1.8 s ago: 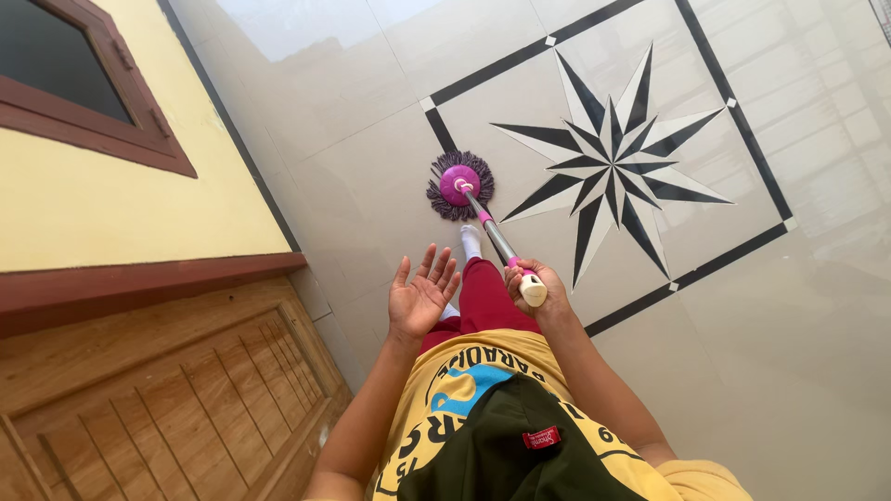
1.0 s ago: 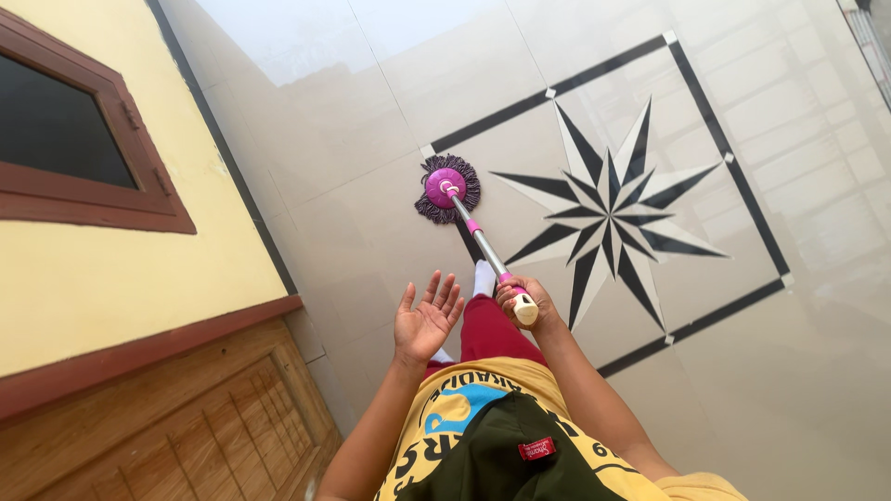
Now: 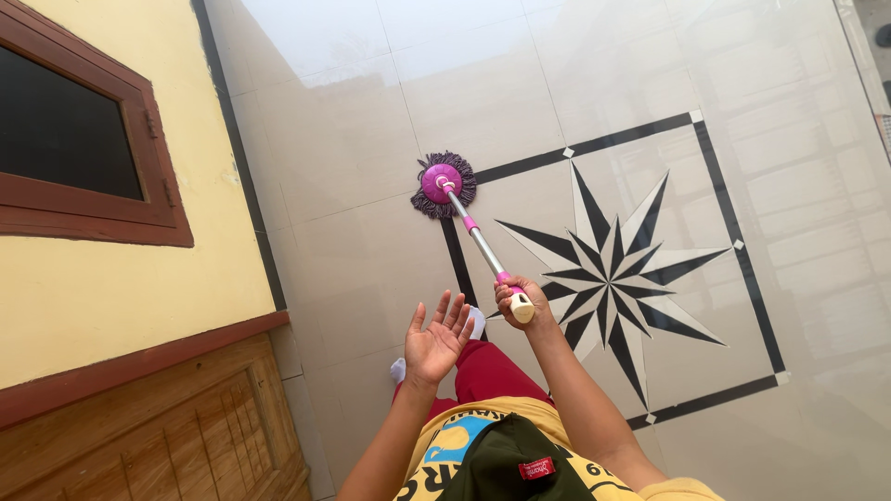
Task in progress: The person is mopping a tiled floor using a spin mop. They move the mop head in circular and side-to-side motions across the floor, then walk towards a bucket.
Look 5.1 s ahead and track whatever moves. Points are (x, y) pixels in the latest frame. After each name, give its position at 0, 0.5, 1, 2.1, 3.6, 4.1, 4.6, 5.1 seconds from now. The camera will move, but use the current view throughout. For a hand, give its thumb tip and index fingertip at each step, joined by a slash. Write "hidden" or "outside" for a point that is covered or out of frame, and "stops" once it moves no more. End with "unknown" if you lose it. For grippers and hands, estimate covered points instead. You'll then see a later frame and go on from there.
pink spin mop: (469, 223) (470, 281) (466, 359) (496, 274) (513, 289) (503, 356) (506, 343) (539, 271)
left hand: (421, 305)/(447, 294) (393, 355)/(420, 348) (364, 388)/(393, 387) (414, 327)/(441, 322) (437, 343)/(465, 339) (431, 364)/(459, 368) (433, 357)/(462, 360) (476, 305)/(503, 305)
right hand: (505, 278)/(500, 282) (494, 343)/(486, 345) (483, 418)/(471, 420) (508, 335)/(504, 340) (534, 349)/(525, 351) (516, 416)/(509, 416) (515, 404)/(513, 408) (550, 342)/(549, 343)

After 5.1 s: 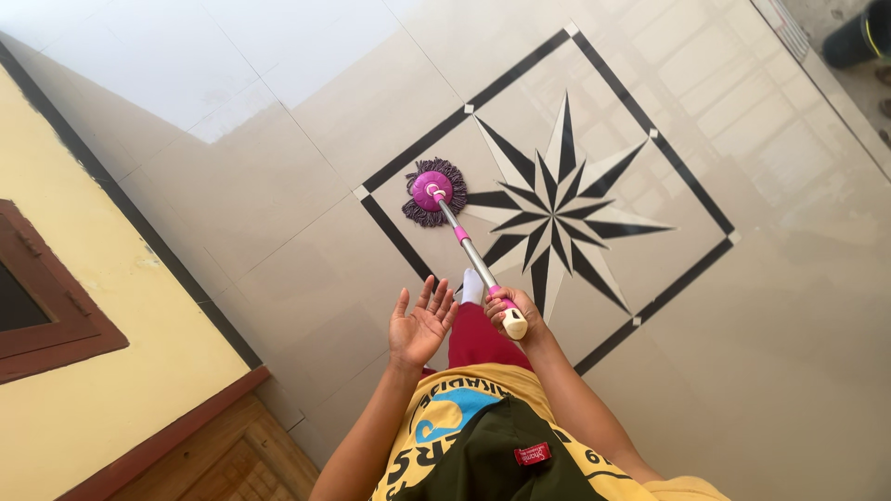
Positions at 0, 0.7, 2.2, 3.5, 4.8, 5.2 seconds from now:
pink spin mop: (461, 234) (459, 156) (484, 290) (500, 132) (510, 229) (516, 276)
left hand: (405, 290)/(430, 280) (420, 237)/(441, 220) (399, 326)/(426, 317) (466, 190)/(489, 176) (433, 269)/(459, 260) (436, 288)/(464, 283)
right hand: (496, 295)/(494, 296) (511, 199)/(507, 202) (514, 340)/(507, 343) (533, 185)/(531, 187) (534, 281)/(529, 285) (537, 325)/(530, 328)

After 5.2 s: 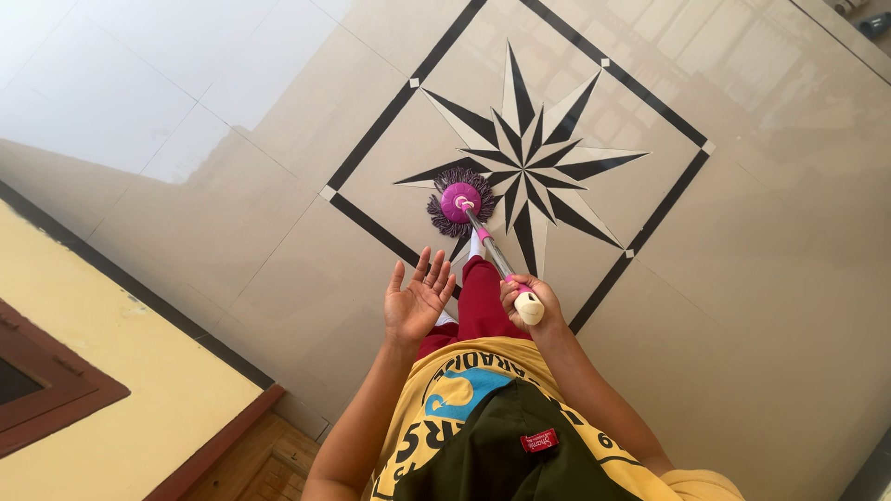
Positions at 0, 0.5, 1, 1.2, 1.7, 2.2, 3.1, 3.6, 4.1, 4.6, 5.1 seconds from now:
pink spin mop: (483, 234) (492, 214) (484, 138) (477, 114) (453, 69) (477, 108) (512, 234) (519, 221) (536, 162) (540, 133) (523, 169)
left hand: (399, 263)/(426, 251) (420, 242)/(445, 229) (426, 183)/(449, 167) (429, 168)/(451, 151) (426, 152)/(445, 132) (429, 175)/(453, 160) (422, 259)/(450, 254) (446, 239)/(474, 234) (475, 197)/(502, 188) (478, 191)/(505, 179) (454, 241)/(482, 231)
right hand: (515, 277)/(509, 281) (532, 264)/(536, 270) (531, 189)/(533, 190) (527, 169)/(530, 170) (500, 113)/(500, 116) (520, 156)/(516, 163) (534, 292)/(528, 294) (532, 280)/(534, 286) (554, 223)/(557, 227) (569, 187)/(568, 192) (548, 218)/(538, 229)

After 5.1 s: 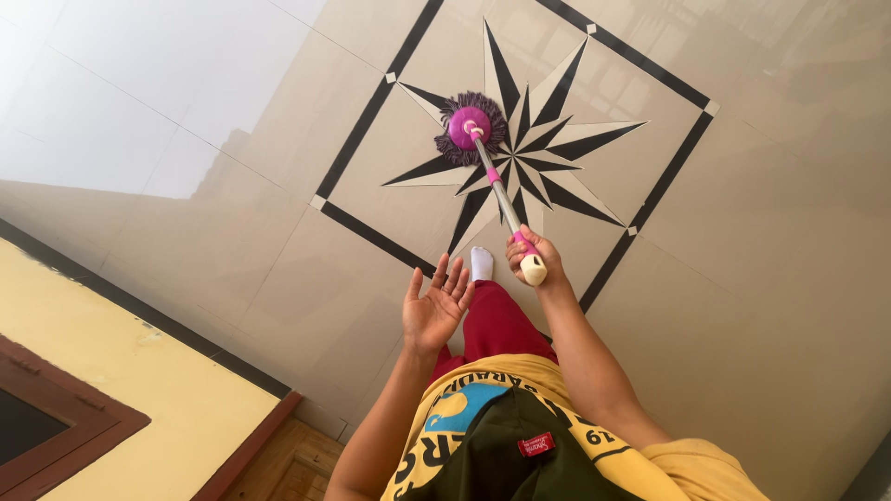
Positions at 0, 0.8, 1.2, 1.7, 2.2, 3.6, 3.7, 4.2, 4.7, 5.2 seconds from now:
pink spin mop: (493, 177) (455, 309) (456, 303) (483, 232) (520, 163) (454, 336) (453, 342) (449, 325) (435, 257) (402, 204)
left hand: (418, 270)/(445, 258) (367, 347)/(396, 339) (379, 336)/(407, 331) (411, 293)/(438, 286) (436, 241)/(464, 231) (362, 404)/(387, 390) (359, 408)/(384, 394) (356, 396)/(379, 381) (365, 330)/(386, 314) (365, 294)/(382, 275)
right hand: (524, 225)/(514, 238) (474, 357)/(470, 366) (462, 363)/(464, 369) (499, 298)/(498, 300) (543, 220)/(538, 222) (482, 377)/(475, 388) (482, 385)/(474, 398) (475, 374)/(476, 384) (479, 306)/(482, 317) (452, 251)/(457, 262)

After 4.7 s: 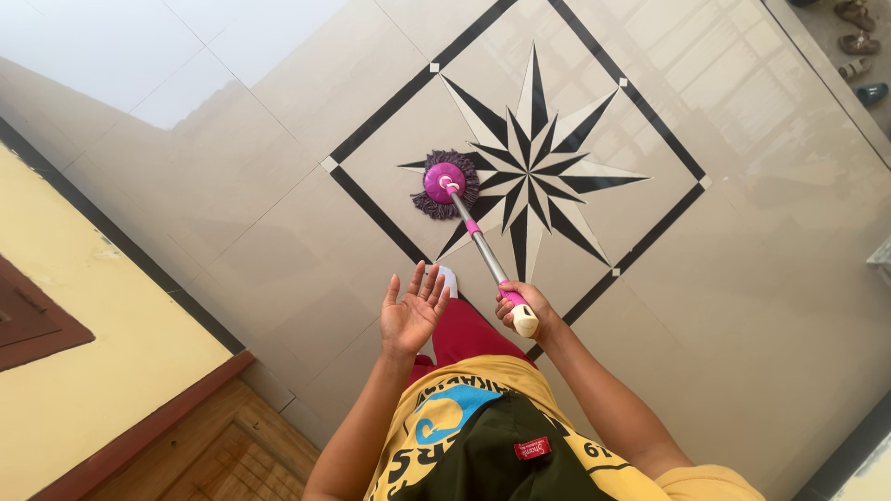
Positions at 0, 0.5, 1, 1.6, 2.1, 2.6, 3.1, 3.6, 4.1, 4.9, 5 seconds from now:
pink spin mop: (472, 227) (454, 167) (435, 178) (441, 282) (448, 345) (438, 316) (390, 238) (352, 192) (365, 221) (413, 349) (415, 358)
left hand: (395, 276)/(421, 265) (405, 241)/(427, 226) (387, 269)/(408, 251) (365, 373)/(389, 355) (371, 409)/(396, 395) (371, 383)/(394, 369) (338, 316)/(360, 298) (315, 303)/(333, 281) (322, 328)/(340, 305) (346, 432)/(370, 414) (345, 432)/(368, 415)
right hand: (503, 284)/(504, 295) (490, 226)/(493, 236) (466, 240)/(470, 250) (477, 338)/(478, 349) (487, 393)/(482, 405) (473, 375)/(475, 381) (430, 291)/(435, 301) (401, 230)/(406, 248) (418, 263)/(421, 284) (467, 384)/(462, 399) (466, 390)/(461, 404)

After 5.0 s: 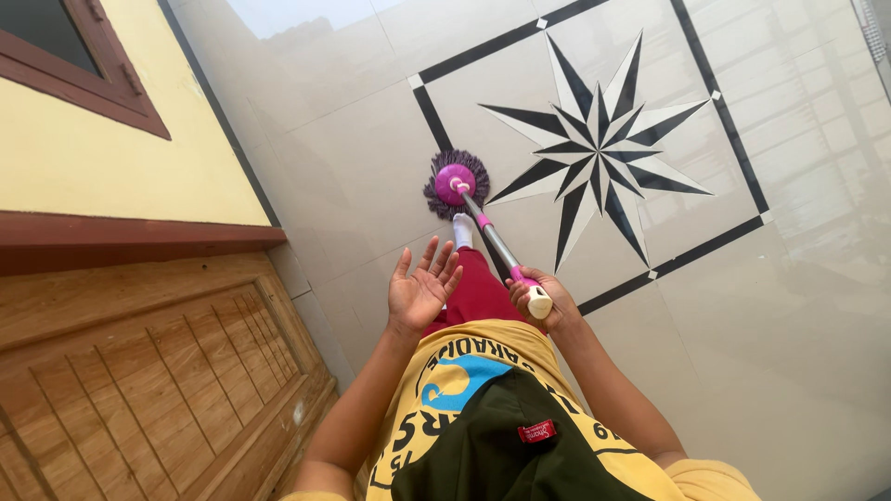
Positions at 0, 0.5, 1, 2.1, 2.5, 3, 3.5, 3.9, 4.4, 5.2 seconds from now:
pink spin mop: (482, 221) (475, 189) (452, 105) (426, 98) (430, 176) (431, 259) (434, 258) (420, 203) (384, 131) (375, 149)
left hand: (406, 250)/(434, 240) (408, 220)/(435, 209) (384, 162)/(408, 147) (369, 186)/(391, 167) (362, 254)/(386, 237) (361, 312)/(385, 297) (362, 304)/(385, 289) (352, 266)/(373, 249) (340, 215)/(359, 194) (343, 265)/(359, 242)
right hand: (522, 266)/(513, 278) (513, 247)/(513, 252) (497, 152)/(499, 159) (473, 145)/(472, 159) (475, 226)/(475, 240) (477, 302)/(477, 318) (484, 310)/(484, 313) (469, 253)/(468, 257) (441, 167)/(443, 181) (428, 187)/(430, 207)

